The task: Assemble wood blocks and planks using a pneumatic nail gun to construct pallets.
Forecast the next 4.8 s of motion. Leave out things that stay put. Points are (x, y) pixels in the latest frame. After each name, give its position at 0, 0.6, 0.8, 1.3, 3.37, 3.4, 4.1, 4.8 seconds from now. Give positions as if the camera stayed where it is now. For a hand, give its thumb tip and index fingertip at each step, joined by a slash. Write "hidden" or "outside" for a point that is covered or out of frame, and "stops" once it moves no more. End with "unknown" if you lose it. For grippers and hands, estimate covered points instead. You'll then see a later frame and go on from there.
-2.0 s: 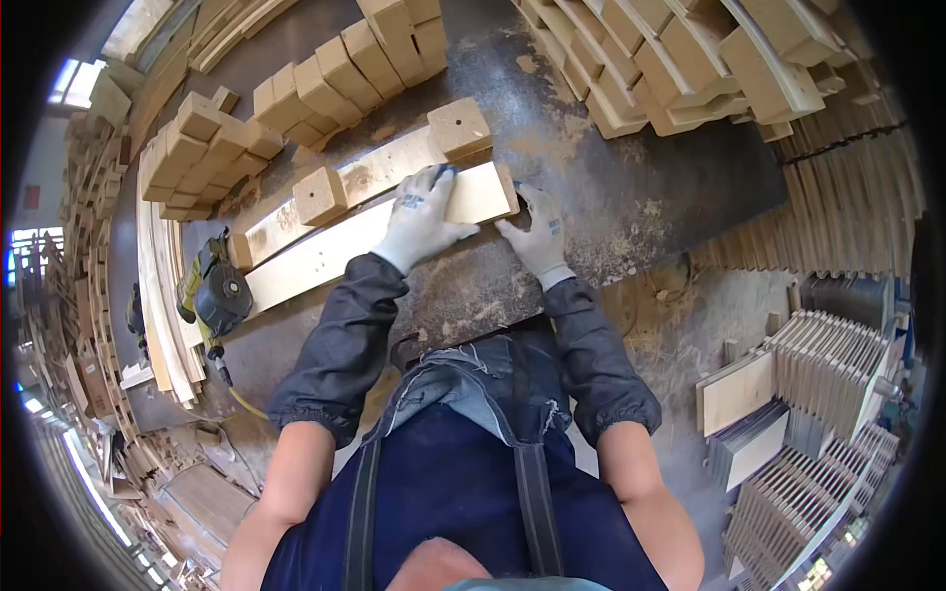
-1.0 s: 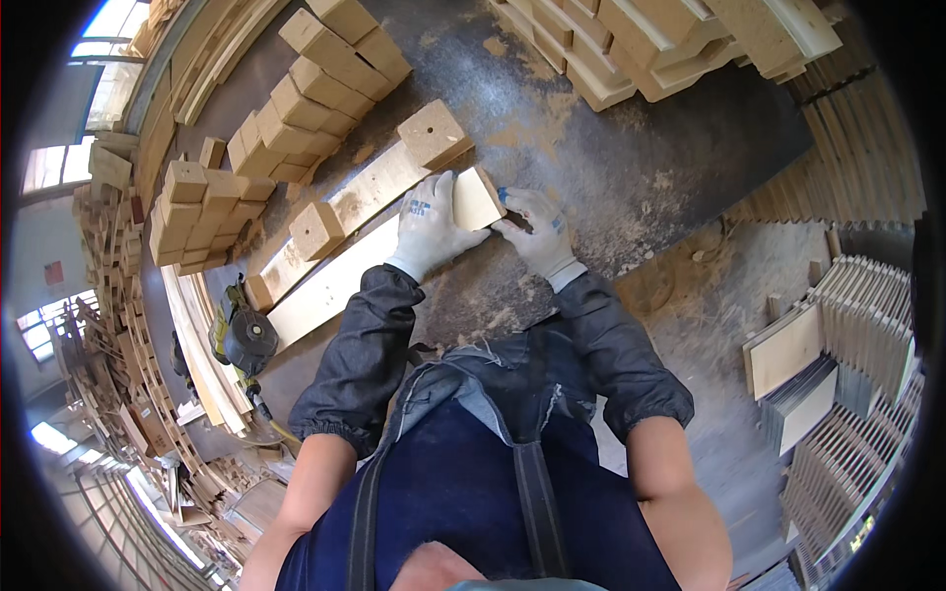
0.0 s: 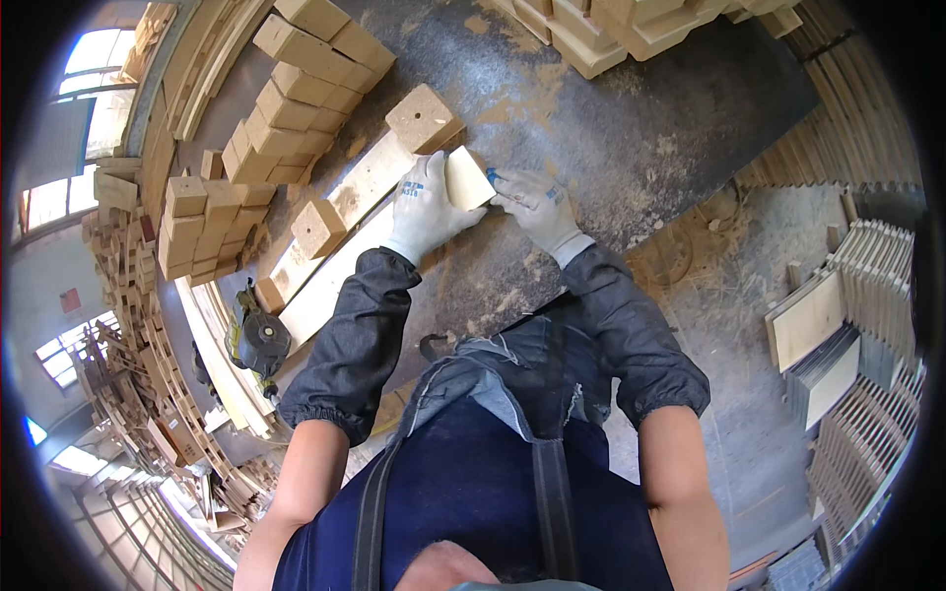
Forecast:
pale plank with blocks nailed underneath: (355, 251) (352, 248) (356, 246) (362, 243) (394, 232) (395, 230) (365, 246) (394, 207)
yellow pneumatic coil nail gun: (257, 338) (257, 338) (257, 338) (257, 338) (261, 338) (263, 338) (328, 278) (337, 280)
left hand: (476, 208)/(440, 155) (474, 209)/(439, 154) (475, 207)/(440, 153) (472, 207)/(440, 154) (261, 352)/(267, 343) (262, 353)/(268, 344) (343, 303)/(349, 289) (358, 298)/(359, 272)
right hand: (499, 203)/(495, 188) (497, 201)/(490, 186) (495, 202)/(491, 186) (494, 201)/(494, 188) (521, 163)/(526, 153) (523, 162)/(527, 153) (499, 176)/(501, 174) (533, 215)/(528, 204)

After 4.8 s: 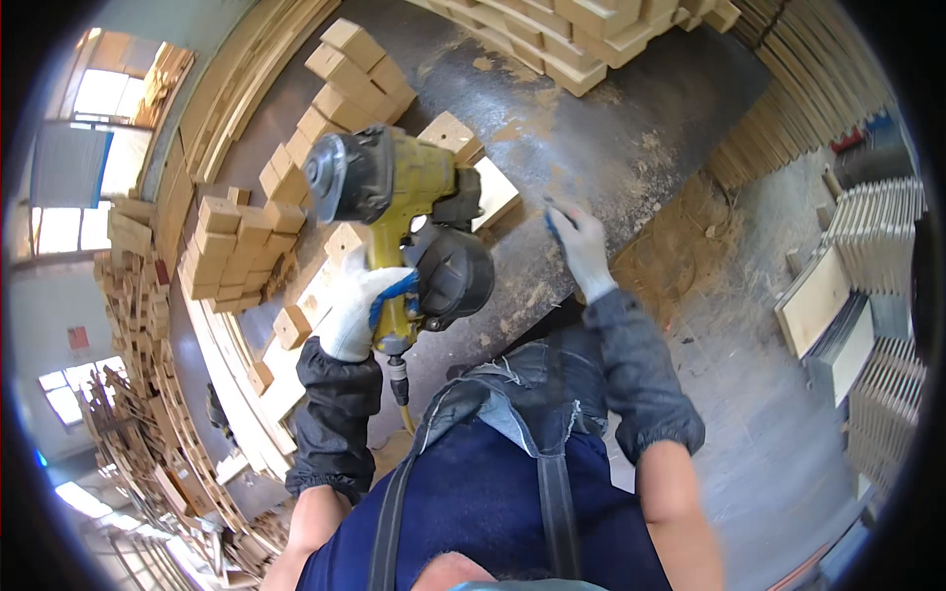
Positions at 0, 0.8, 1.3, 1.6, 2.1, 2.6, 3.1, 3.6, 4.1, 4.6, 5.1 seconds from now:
pale plank with blocks nailed underneath: (406, 244) (406, 244) (391, 257) (395, 256) (413, 277) (392, 262) (354, 129) (436, 114) outside hidden hidden
yellow pneumatic coil nail gun: (406, 222) (328, 386) (333, 447) (331, 446) (320, 427) (325, 426) (306, 443) stops
left hand: (409, 269)/(406, 253) (368, 391)/(375, 388) (353, 450)/(354, 444) (350, 446)/(351, 441) (324, 441)/(328, 428) (324, 441)/(331, 434) (428, 394)/(404, 353) (427, 332)/(426, 287) (395, 278)/(364, 242) (437, 339)/(415, 323) (437, 337)/(418, 321)
right hand: (551, 213)/(545, 207) (513, 256)/(507, 252) (389, 301)/(353, 271) (403, 303)/(356, 272) (381, 326)/(333, 309) (357, 364)/(288, 351) (458, 369)/(421, 286) (668, 332)/(668, 319) (722, 226)/(680, 224) unknown

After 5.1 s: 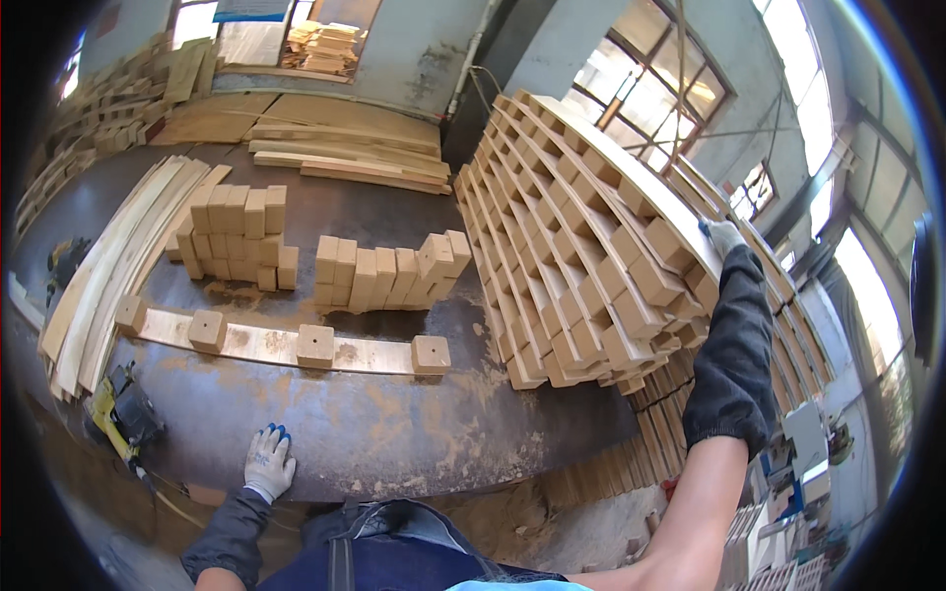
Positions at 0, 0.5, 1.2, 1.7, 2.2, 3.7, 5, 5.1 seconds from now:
pale plank with blocks nailed underneath: (645, 177) (634, 195) (626, 185) (592, 171) stops
square pressed-wood block: hidden hidden hidden hidden hidden (215, 218) (228, 389) (221, 392)
left hand: (290, 464)/(284, 441) (279, 471)/(272, 448) (280, 471)/(273, 447) (270, 468)/(265, 444) (286, 453)/(282, 431) (216, 223)/(218, 184) (231, 415)/(200, 369) (222, 421)/(191, 377)
right hand: (694, 221)/(705, 230) (695, 234)/(693, 230) (689, 259)/(687, 254) (665, 277)/(672, 265) (488, 515)/(486, 510) (334, 416)/(337, 413) (327, 408)/(328, 404) (325, 409)/(326, 406)

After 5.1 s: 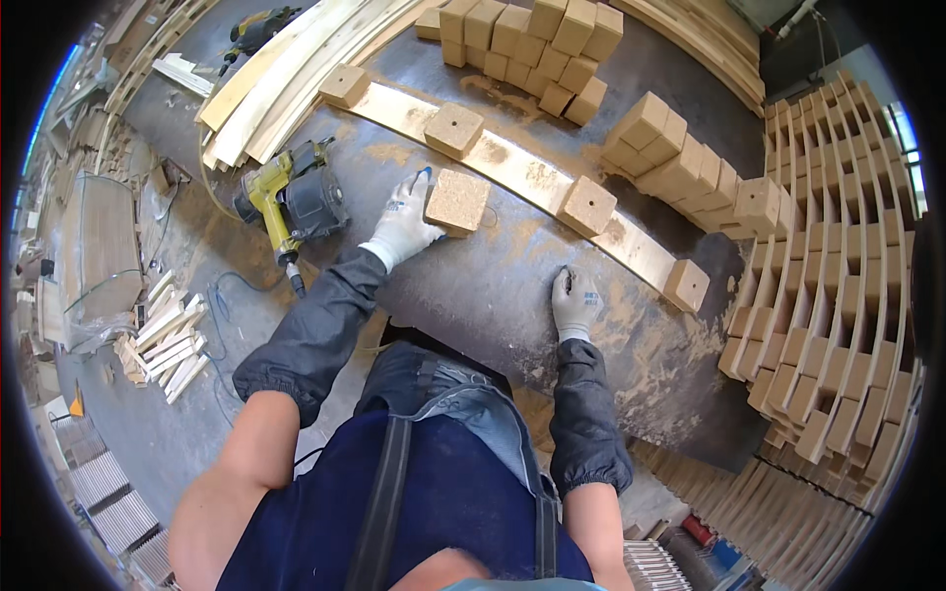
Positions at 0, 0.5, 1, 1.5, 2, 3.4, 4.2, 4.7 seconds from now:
square pressed-wood block: (457, 199) (504, 171) (500, 152) (497, 152) (489, 146) stops
square pressed-wood block: (452, 226) (452, 226) (452, 226) (452, 226) (452, 226) (450, 216) (625, 246) (627, 217)
left hand: (442, 232)/(427, 172) (479, 196)/(502, 137) (475, 174)/(505, 131) (479, 190)/(496, 143) (419, 159)/(408, 116) (488, 122)/(465, 17) (522, 94)/outside (482, 99)/outside
right hand: (564, 273)/(566, 270) (562, 273)/(565, 268) (564, 283)/(568, 278) (566, 285)/(570, 282) (460, 237)/(487, 202) (434, 246)/(458, 202) (604, 261)/(651, 248) (602, 237)/(646, 223)

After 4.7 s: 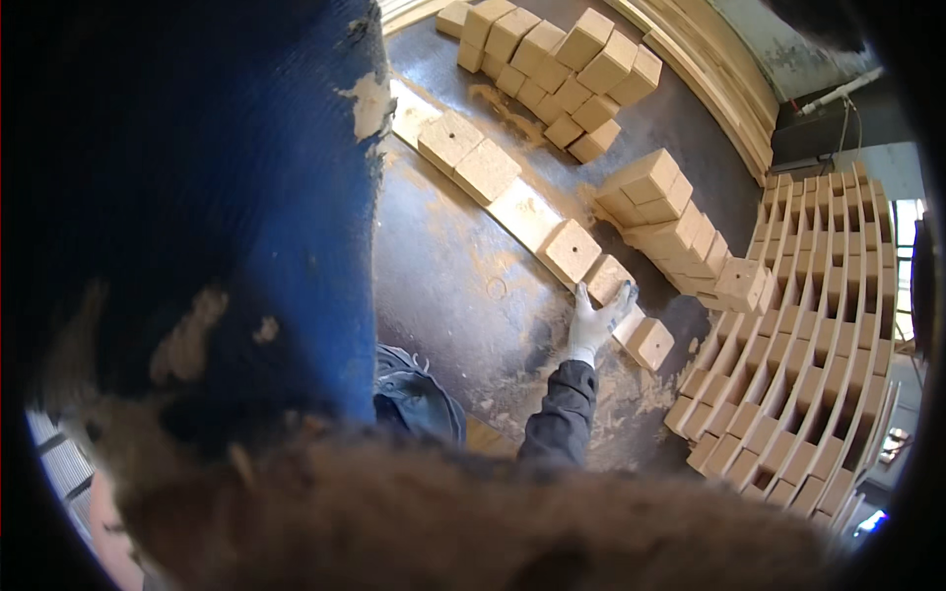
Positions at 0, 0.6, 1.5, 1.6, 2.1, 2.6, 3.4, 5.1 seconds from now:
square pressed-wood block: hidden hidden hidden hidden (648, 86) (648, 86) (655, 329) (409, 91)
square pressed-wood block: hidden hidden hidden hidden (634, 104) (634, 104) (650, 352) hidden
left hand: (515, 179)/(542, 33) (450, 220)/(441, 171) (406, 224)/(405, 192) (406, 224)/(404, 193) (404, 222)/(402, 190) (405, 225)/(404, 196) (400, 221)/(400, 193) (427, 225)/(426, 203)
right hand: (579, 293)/(626, 290) (582, 314)/(623, 297) (580, 309)/(614, 275) (579, 310)/(613, 276) (668, 220)/(697, 204) (635, 148)/(664, 120) (627, 343)/(685, 327) (400, 114)/(430, 86)

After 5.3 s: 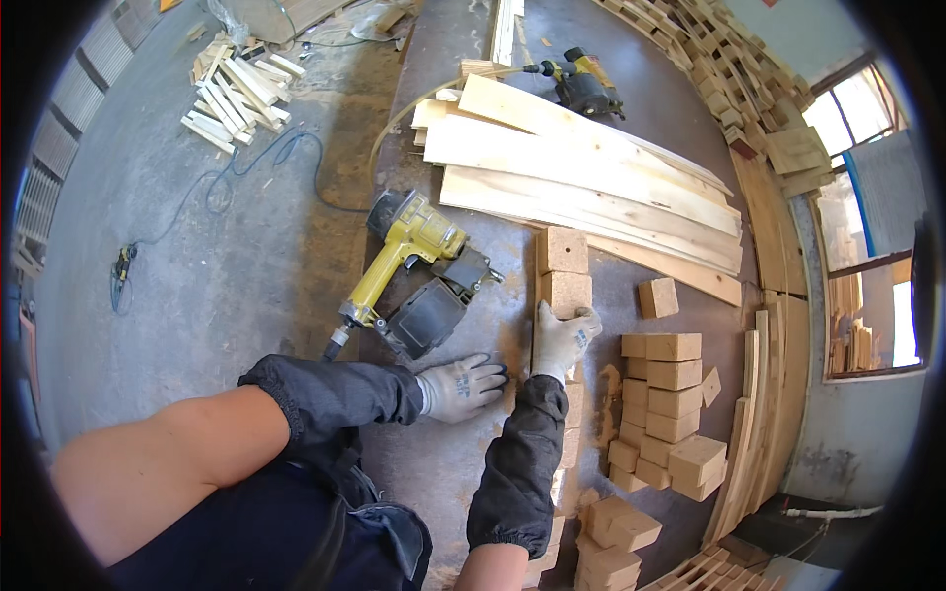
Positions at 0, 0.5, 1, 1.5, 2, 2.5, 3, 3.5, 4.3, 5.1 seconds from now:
long pale wooden plank: (582, 167) (582, 167) (594, 177) (607, 179) (619, 285) (493, 512) (505, 486) (534, 461) (562, 431) (554, 425)
left hand: (480, 410)/(495, 393) (492, 415)/(507, 395) (498, 191)/(509, 160) (490, 202)/(514, 161) (446, 325)/(469, 254) (367, 429)/(411, 431) (457, 351)/(512, 369) (517, 359)/(561, 375) (500, 283)/(513, 271) (534, 305)/(534, 304)
right hand: (544, 306)/(584, 310) (546, 337)/(593, 333) (474, 429)/(502, 426) (477, 426)/(501, 419) (480, 416)/(498, 409) (476, 538)/(515, 535) (487, 511)/(471, 491) (512, 495)/(501, 472) (537, 314)/(595, 309) (528, 335)/(588, 330)

